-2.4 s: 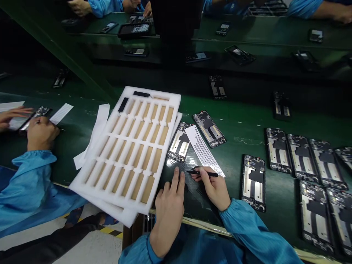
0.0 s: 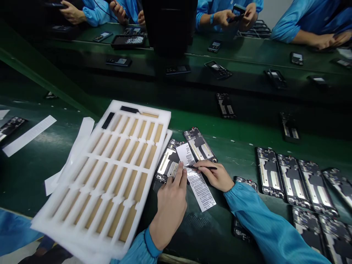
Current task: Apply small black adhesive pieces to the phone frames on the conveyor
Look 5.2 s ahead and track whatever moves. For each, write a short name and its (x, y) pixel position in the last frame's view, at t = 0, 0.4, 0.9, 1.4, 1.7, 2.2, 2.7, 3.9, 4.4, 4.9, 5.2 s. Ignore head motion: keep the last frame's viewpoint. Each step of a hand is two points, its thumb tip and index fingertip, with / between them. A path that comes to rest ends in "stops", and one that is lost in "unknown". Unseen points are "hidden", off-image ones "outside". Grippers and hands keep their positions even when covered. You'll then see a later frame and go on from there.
black tweezers: (202, 167) (202, 167) (200, 164) (202, 170) (268, 186) (269, 193) (282, 208) hidden hidden hidden hidden
small black plastic parts: hidden hidden hidden hidden (183, 184) (231, 223) hidden (214, 217) (174, 225) (174, 237) (175, 239)
black phone frame: (244, 207) (244, 207) (244, 207) (244, 207) (244, 207) (244, 207) (244, 207) (242, 205) (251, 167) (260, 122) (260, 122)
black phone frame: (225, 105) (225, 105) (225, 105) (225, 105) (225, 105) (225, 105) (225, 105) (225, 105) (225, 105) (286, 118) (239, 206)
left hand: (175, 189)/(185, 171) (175, 189)/(185, 171) (175, 189)/(186, 171) (177, 186)/(185, 170) (185, 188)/(188, 175) (231, 228)/(235, 223) (226, 236)/(251, 231) (215, 219)/(219, 201) (177, 222)/(180, 211) (179, 231)/(181, 217) (182, 237)/(180, 228)
right hand: (200, 167)/(193, 166) (201, 167)/(193, 166) (197, 163)/(190, 166) (200, 168)/(190, 161) (264, 180)/(249, 168) (271, 189)/(254, 177) (287, 208)/(278, 191) (254, 210)/(257, 215) unknown

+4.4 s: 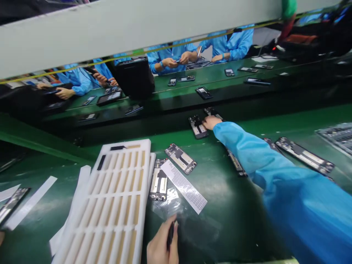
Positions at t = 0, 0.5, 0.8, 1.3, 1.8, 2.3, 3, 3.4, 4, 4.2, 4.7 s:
black tweezers: hidden hidden hidden (227, 225) (206, 240) outside (214, 260) (227, 217) (185, 192) (182, 197) (181, 202)
small black plastic parts: (171, 233) (170, 242) (173, 245) outside (183, 259) outside outside (150, 262) hidden hidden hidden
black phone frame: (217, 161) (205, 127) stops
black phone frame: (213, 114) (214, 120) (219, 191) (226, 198) stops
left hand: (172, 228)/(174, 219) (172, 233)/(174, 223) (177, 239)/(178, 235) outside/(186, 255) outside/(187, 250) (169, 261)/(186, 248) (180, 258)/(191, 252) (151, 254)/(155, 242) (161, 245)/(168, 217) (161, 243)/(168, 213) (161, 251)/(169, 217)

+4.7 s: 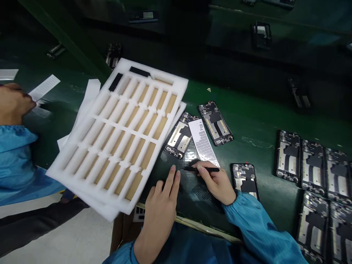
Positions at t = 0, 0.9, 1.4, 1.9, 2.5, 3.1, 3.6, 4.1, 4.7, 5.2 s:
black tweezers: (201, 169) (199, 170) (225, 186) (250, 227) (247, 234) (256, 234) (295, 209) (332, 185) (222, 140) (222, 141)
small black plastic parts: hidden hidden (179, 196) (201, 229) (196, 227) (203, 226) (199, 237) (173, 205) (200, 160) (202, 159)
left hand: (162, 195)/(177, 173) (164, 194)/(177, 172) (184, 195)/(189, 188) (209, 229)/(218, 220) (204, 228)/(212, 219) (206, 227)/(218, 224) (198, 230)/(217, 225) (180, 209)/(184, 192) (188, 160)/(198, 145) (188, 160)/(196, 147)
right hand: (200, 166)/(192, 168) (197, 169)/(191, 169) (223, 178)/(209, 176) (247, 220)/(230, 220) (243, 226)/(227, 226) (250, 229)/(232, 228) unknown

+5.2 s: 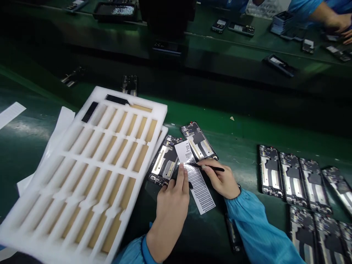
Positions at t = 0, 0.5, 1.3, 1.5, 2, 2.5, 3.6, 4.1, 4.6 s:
black tweezers: (207, 166) (203, 159) (208, 160) (222, 162) (234, 174) (207, 164) (254, 200) stops
left hand: (175, 189)/(184, 171) (175, 188)/(184, 171) (177, 185)/(184, 170) (179, 186)/(186, 172) (178, 193)/(188, 174) (177, 189)/(186, 171) (213, 210)/(221, 195) (209, 208)/(220, 190) (210, 205)/(219, 190)
right hand: (205, 166)/(198, 165) (199, 157)/(194, 161) (206, 156)/(194, 160) (223, 160)/(205, 157) (237, 173)/(219, 165) (206, 160)/(196, 160) (252, 196)/(239, 192) (248, 197)/(237, 192) (252, 197)/(240, 194)

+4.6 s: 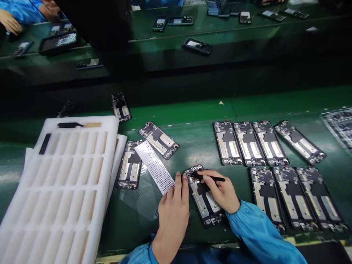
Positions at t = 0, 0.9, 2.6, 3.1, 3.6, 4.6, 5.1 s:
black tweezers: (209, 177) (245, 168) hidden hidden hidden (174, 221) (171, 230)
small black plastic parts: hidden (218, 229) hidden (137, 228) (130, 230) (140, 250) (151, 242)
black phone frame: (203, 195) (203, 195) (195, 191) hidden hidden (196, 135) (196, 135)
black phone frame: (120, 106) (120, 106) (120, 106) (120, 106) (129, 121) (175, 199) (175, 199)
left hand: (177, 193)/(185, 177) (207, 229)/(222, 216) (194, 233)/(201, 209) (141, 223)/(151, 208) (128, 227)/(138, 209) (139, 260)/(146, 237) (144, 259)/(158, 233)
right hand: (205, 175)/(198, 174) (255, 159)/(236, 163) (212, 185)/(215, 190) unknown

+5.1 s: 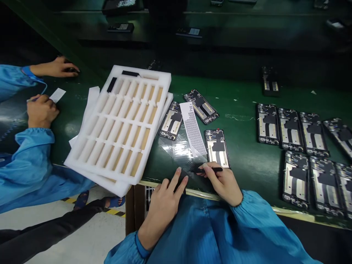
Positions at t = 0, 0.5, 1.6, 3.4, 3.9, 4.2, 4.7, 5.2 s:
black tweezers: (206, 170) (218, 169) (216, 167) (215, 161) (211, 138) (214, 133) (208, 135) (206, 135)
small black plastic parts: (179, 181) (178, 181) (183, 169) (182, 164) hidden hidden hidden hidden
left hand: (173, 190)/(186, 177) (180, 179)/(186, 169) (189, 167)/(195, 162) (181, 156)/(192, 156) (171, 162)/(182, 148) (178, 156)/(191, 142) (173, 157)/(187, 145) (176, 156)/(188, 143)
right hand: (205, 167)/(198, 169) (221, 162)/(208, 161) (218, 161)/(206, 157) (217, 159)/(204, 153) (213, 132)/(205, 137) (213, 128)/(206, 133) (206, 134)/(200, 137) (205, 134)/(197, 135)

